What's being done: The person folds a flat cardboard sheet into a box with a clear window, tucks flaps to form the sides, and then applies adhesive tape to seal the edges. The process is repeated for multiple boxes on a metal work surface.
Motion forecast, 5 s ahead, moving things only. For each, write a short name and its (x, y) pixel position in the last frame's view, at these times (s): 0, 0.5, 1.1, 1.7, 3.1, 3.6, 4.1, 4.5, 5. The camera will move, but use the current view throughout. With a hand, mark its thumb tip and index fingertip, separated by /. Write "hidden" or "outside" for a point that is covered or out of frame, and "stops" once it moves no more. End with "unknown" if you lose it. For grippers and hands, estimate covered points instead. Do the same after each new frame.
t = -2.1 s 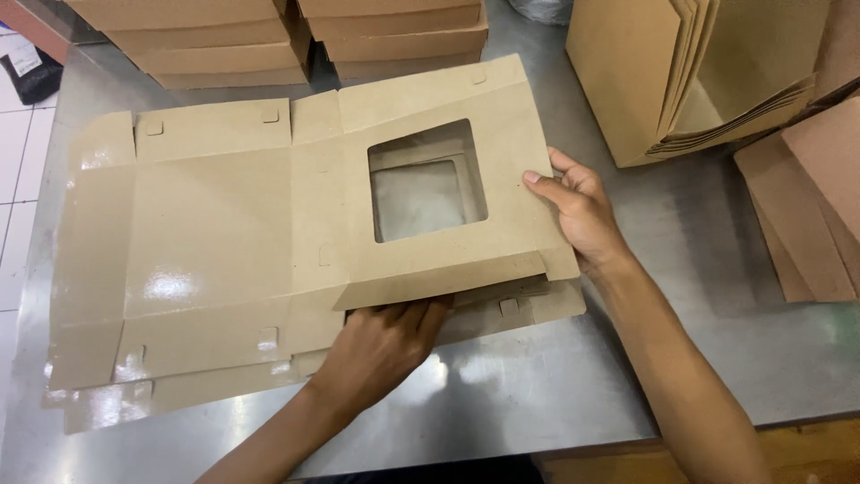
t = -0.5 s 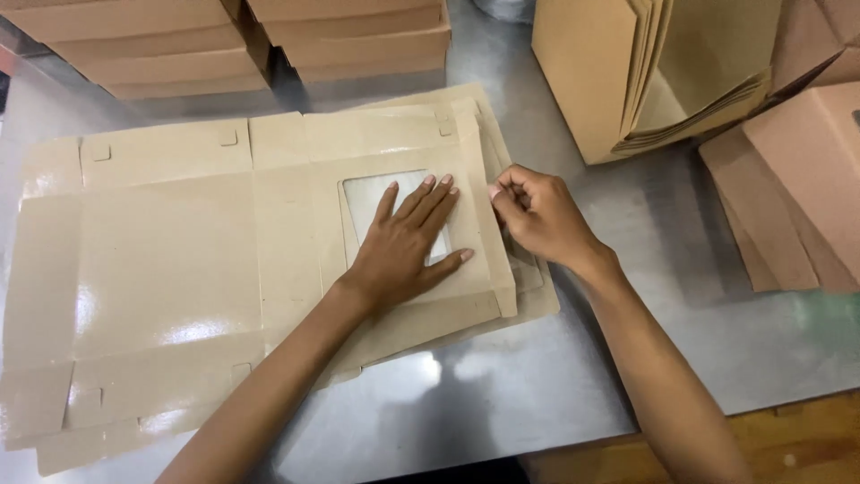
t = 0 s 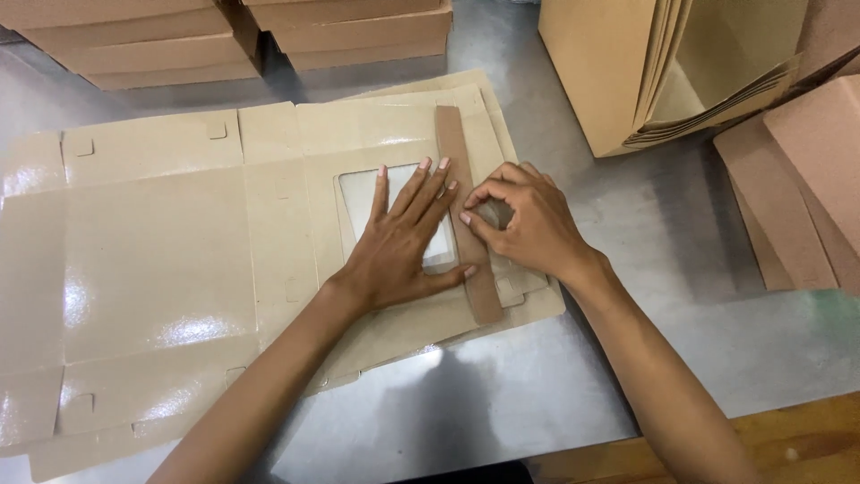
left hand: (476, 271)/(460, 185) (482, 290)/(456, 192) (482, 289)/(454, 193) (481, 309)/(455, 194) (481, 305)/(454, 193) (480, 304)/(456, 193) (481, 305)/(457, 194) (481, 303)/(459, 192) (447, 237)/(430, 178)
right hand: (468, 217)/(470, 206) (466, 138)/(486, 141) (472, 201)/(491, 160) (493, 292)/(500, 229) (465, 169)/(490, 160) (487, 282)/(501, 263) (479, 242)/(489, 233) (463, 138)/(475, 140) (497, 234)/(456, 208)

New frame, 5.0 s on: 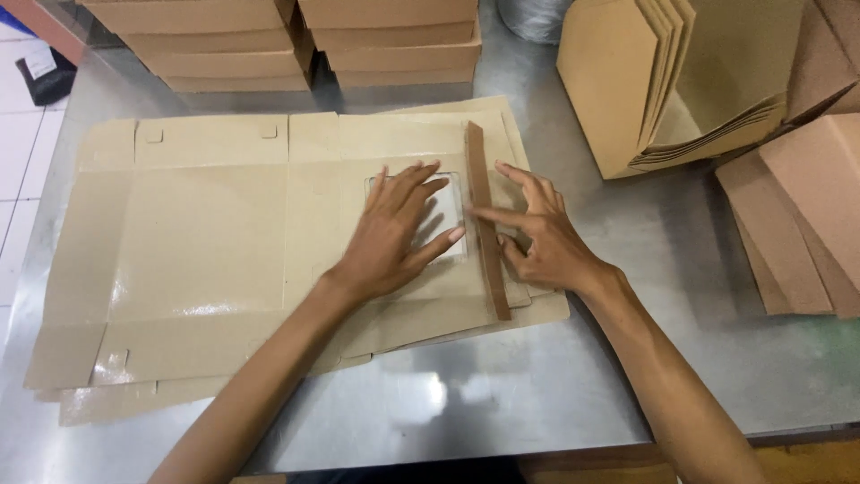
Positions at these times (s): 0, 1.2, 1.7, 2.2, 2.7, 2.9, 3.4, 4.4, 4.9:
flat cardboard box blank with clear window: (298, 235) (306, 228) (278, 231) (243, 231) (242, 257) (274, 260) (277, 263) stops
left hand: (460, 236)/(449, 183) (325, 363)/(306, 314) (190, 350)/(198, 317) unknown
right hand: (506, 240)/(471, 213) (517, 218)/(529, 210) (549, 215)/(544, 209) (550, 221)/(547, 253) (488, 214)/(522, 243) (481, 224)/(523, 252) (490, 231)/(509, 241) (497, 215)/(496, 228) (487, 218)/(483, 217)

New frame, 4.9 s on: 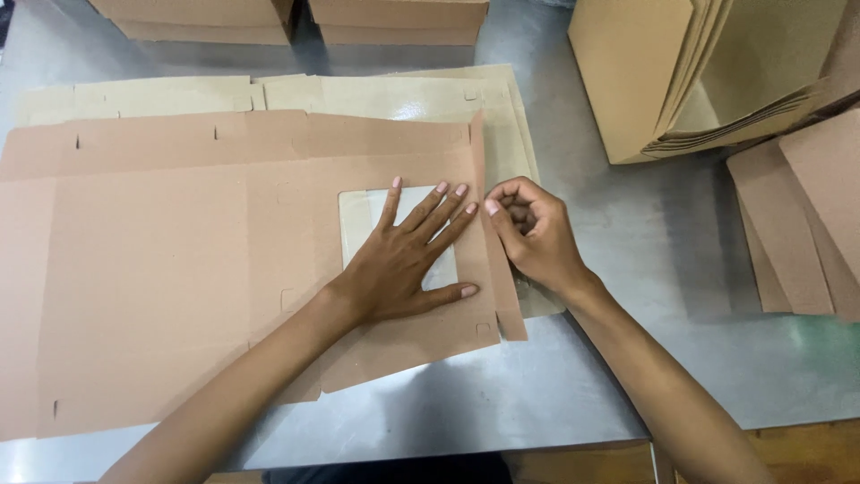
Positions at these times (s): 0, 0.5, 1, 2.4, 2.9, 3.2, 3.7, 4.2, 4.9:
left hand: (474, 294)/(476, 210) (463, 285)/(470, 191) (480, 274)/(470, 199) (465, 282)/(448, 214) (466, 283)/(447, 215) (464, 299)/(450, 214) stops
right hand: (490, 204)/(485, 202) (482, 215)/(477, 183) (475, 236)/(460, 183) (460, 155)/(472, 149) (466, 223)/(474, 169) (469, 255)/(470, 175) (466, 317)/(462, 189) (459, 153)/(480, 140) (473, 248)/(472, 164)

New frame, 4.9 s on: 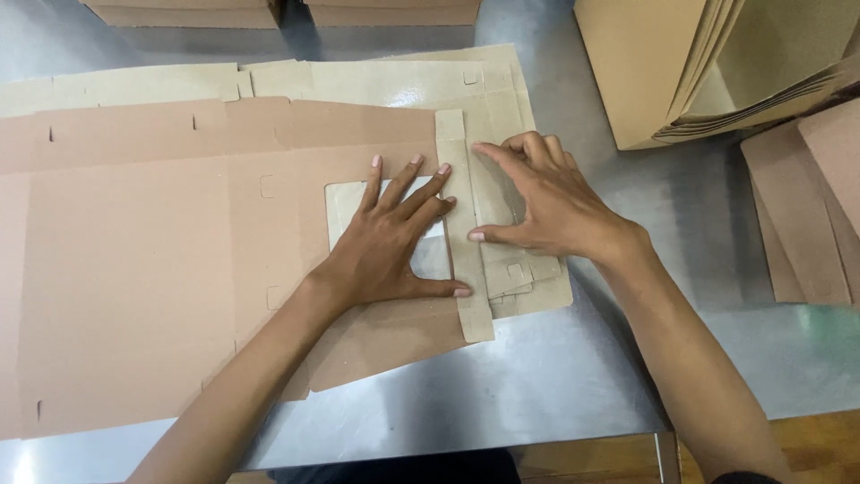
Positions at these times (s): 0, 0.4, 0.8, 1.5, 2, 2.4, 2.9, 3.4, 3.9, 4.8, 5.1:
flat cardboard box blank with clear window: (250, 242) (250, 242) (250, 242) (247, 242) (249, 241) (248, 242) (248, 240) (249, 240) (251, 242) (211, 257) (192, 265)
left hand: (466, 295)/(453, 209) (465, 295)/(455, 207) (467, 296)/(454, 208) (468, 298)/(454, 210) (468, 296)/(454, 209) (467, 299)/(454, 209) (468, 300)/(453, 202) (465, 303)/(455, 203) (467, 295)/(443, 188) (373, 360)/(352, 313) (252, 348)/(296, 320)
right hand: (477, 241)/(476, 153) (477, 282)/(472, 164) (464, 223)/(472, 149) (471, 182)/(478, 127) (479, 245)/(465, 145) (480, 298)/(460, 155) (455, 161)/(476, 101) (472, 249)/(459, 130) (476, 298)/(441, 156) (489, 246)/(506, 234) (473, 248)/(505, 211)

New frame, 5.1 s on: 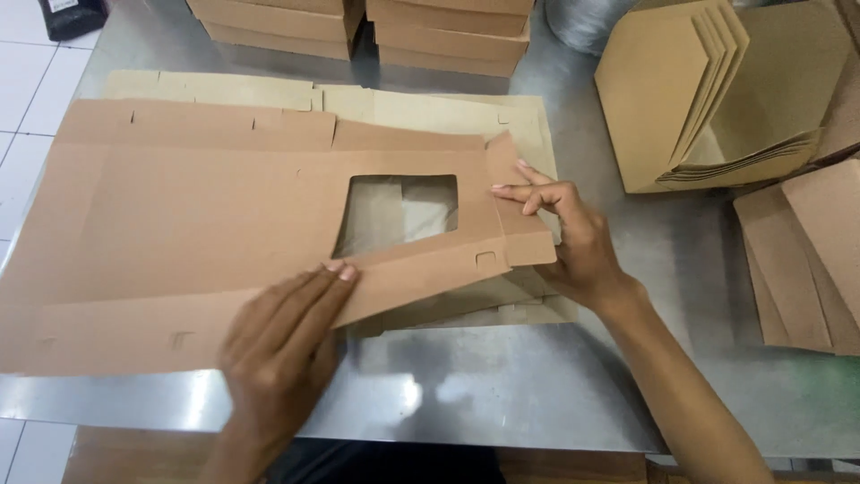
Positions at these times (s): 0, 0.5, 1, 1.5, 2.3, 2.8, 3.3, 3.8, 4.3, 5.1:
flat cardboard box blank with clear window: (279, 218) (271, 142) (237, 156) (280, 219) (269, 207) stops
left hand: (312, 295)/(354, 274) (361, 113)/(331, 130) outside (483, 239)/(480, 196) (460, 316)/(464, 219) (463, 332)/(480, 238) (464, 327)/(482, 263) (463, 328)/(481, 261) stops
right hand: (502, 244)/(532, 216) (512, 216)/(508, 212) (547, 194)/(547, 232) (498, 216)/(487, 225) (495, 298)/(483, 249) (486, 262)/(480, 234) (481, 282)/(476, 221) (482, 280)/(475, 217) (479, 281)/(475, 218) (492, 279)/(483, 216)

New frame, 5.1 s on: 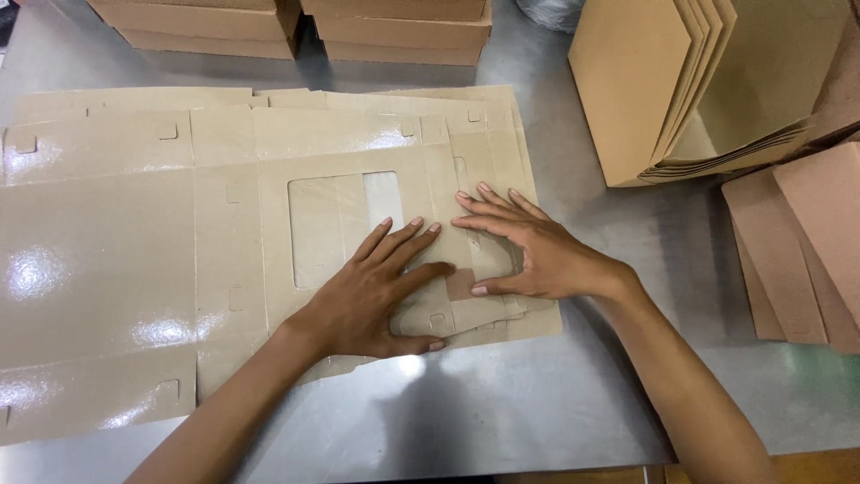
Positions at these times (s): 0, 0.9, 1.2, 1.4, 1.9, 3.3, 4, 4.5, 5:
flat cardboard box blank with clear window: (214, 250) (244, 266) (245, 259) (240, 253) (241, 251) (248, 262) (241, 252) stops
left hand: (441, 352)/(455, 271) (449, 421)/(489, 348) (462, 365)/(468, 296) (468, 334)/(468, 272) (476, 288)/(474, 233) (466, 285)/(470, 233) stops
right hand: (468, 298)/(455, 227) (496, 208)/(497, 177) (497, 201)/(494, 196) (495, 203)/(489, 204) (501, 196)/(505, 166) (489, 200)/(505, 188) (482, 198)/(507, 187) (468, 198)/(505, 192) (487, 197)/(502, 186)

